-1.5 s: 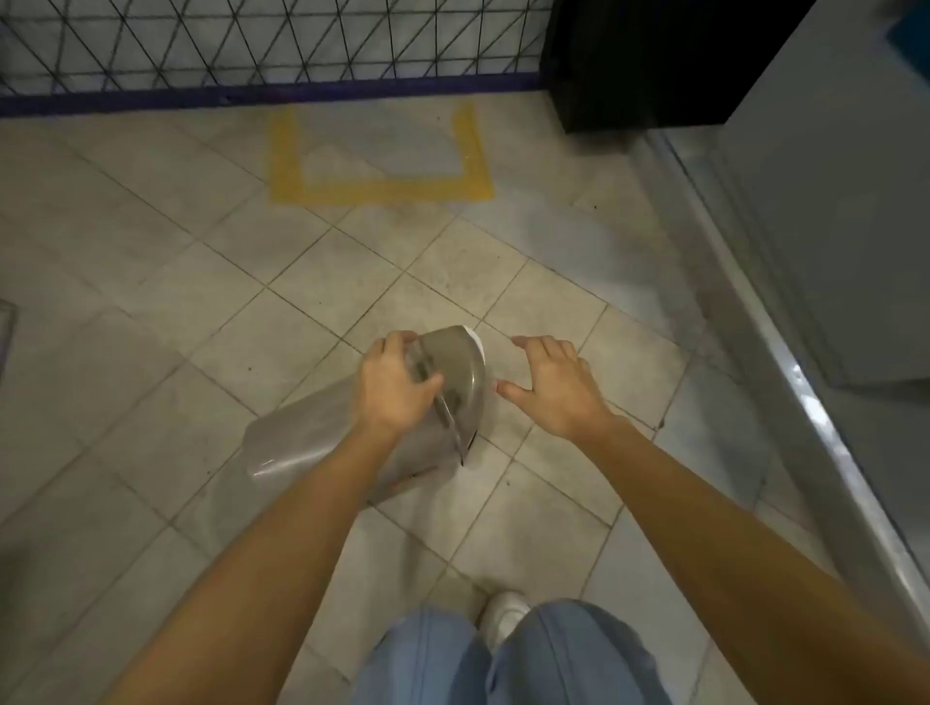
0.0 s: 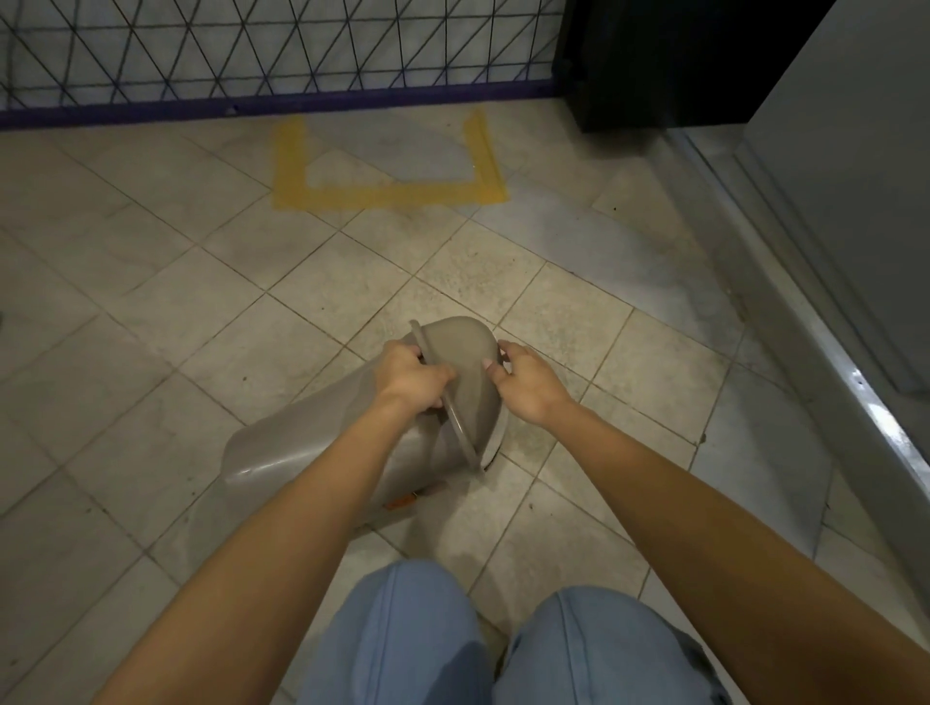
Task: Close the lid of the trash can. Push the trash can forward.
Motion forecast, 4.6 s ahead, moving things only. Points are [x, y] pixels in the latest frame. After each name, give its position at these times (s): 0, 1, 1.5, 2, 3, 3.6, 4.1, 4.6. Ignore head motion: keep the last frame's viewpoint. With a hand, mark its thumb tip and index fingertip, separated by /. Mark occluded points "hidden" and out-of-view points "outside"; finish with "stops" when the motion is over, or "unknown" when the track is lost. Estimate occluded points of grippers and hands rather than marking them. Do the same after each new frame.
beige trash can with white swing lid: [371, 429] [422, 376] [462, 359] [462, 359] [460, 369] [456, 334] [452, 289] [452, 241]
left hand: [451, 369]/[446, 362] [381, 334]/[379, 318] [373, 348]/[386, 329] [365, 362]/[375, 328] [397, 366]/[367, 320] [433, 397]/[363, 293] [427, 343]/[363, 261] [412, 289]/[380, 224]
right hand: [484, 357]/[499, 340] [518, 323]/[532, 354] [530, 322]/[553, 331] [519, 351]/[554, 317] [488, 447]/[561, 298] [477, 408]/[551, 267] [474, 351]/[542, 231] [483, 299]/[529, 207]

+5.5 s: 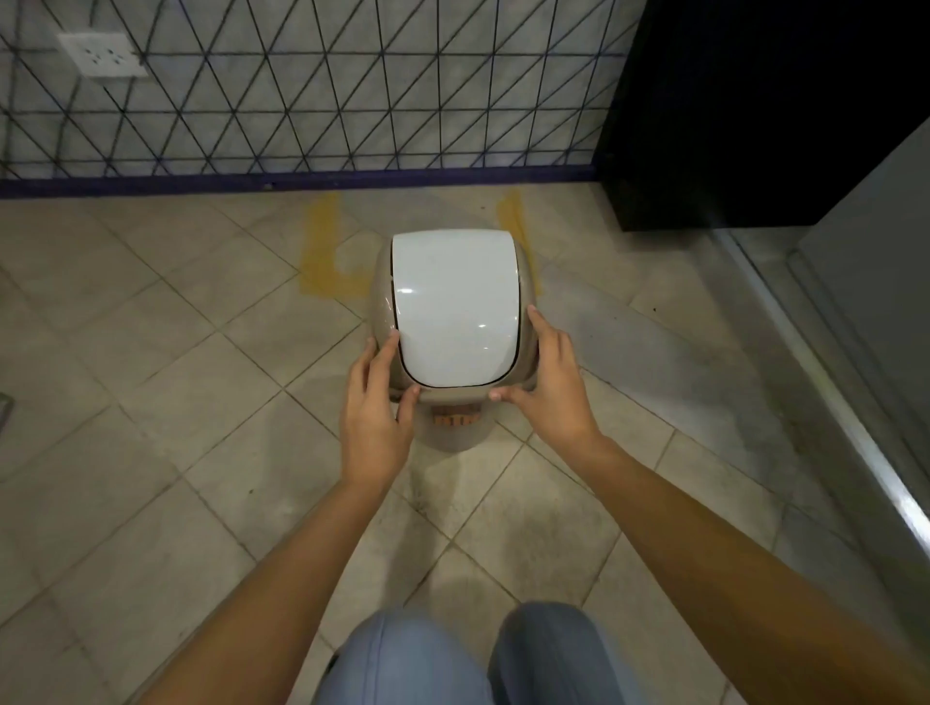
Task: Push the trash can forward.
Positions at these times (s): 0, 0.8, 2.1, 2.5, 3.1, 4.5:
beige trash can with white swing lid: [453, 337] [449, 305] [438, 212] [432, 193] [425, 189] [415, 151]
left hand: [413, 383]/[391, 330] [417, 346]/[374, 308] [414, 249]/[371, 216] [408, 226]/[368, 195] [400, 221]/[362, 189] [399, 192]/[362, 133]
right hand: [486, 393]/[533, 304] [490, 354]/[520, 283] [474, 254]/[497, 220] [468, 236]/[489, 201] [459, 231]/[481, 198] [444, 192]/[459, 131]

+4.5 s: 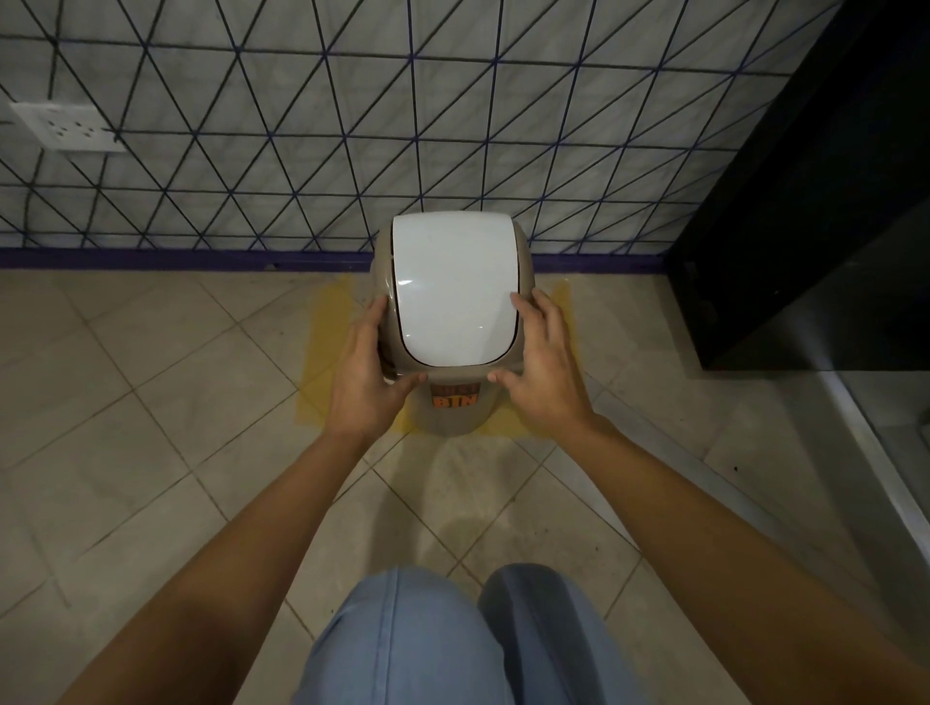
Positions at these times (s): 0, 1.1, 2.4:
beige trash can with white swing lid: [453, 320] [452, 229] [453, 214]
left hand: [427, 375]/[381, 295] [421, 274]/[394, 207] [426, 252]/[387, 202]
right hand: [489, 372]/[516, 293] [478, 280]/[518, 205] [481, 252]/[522, 184]

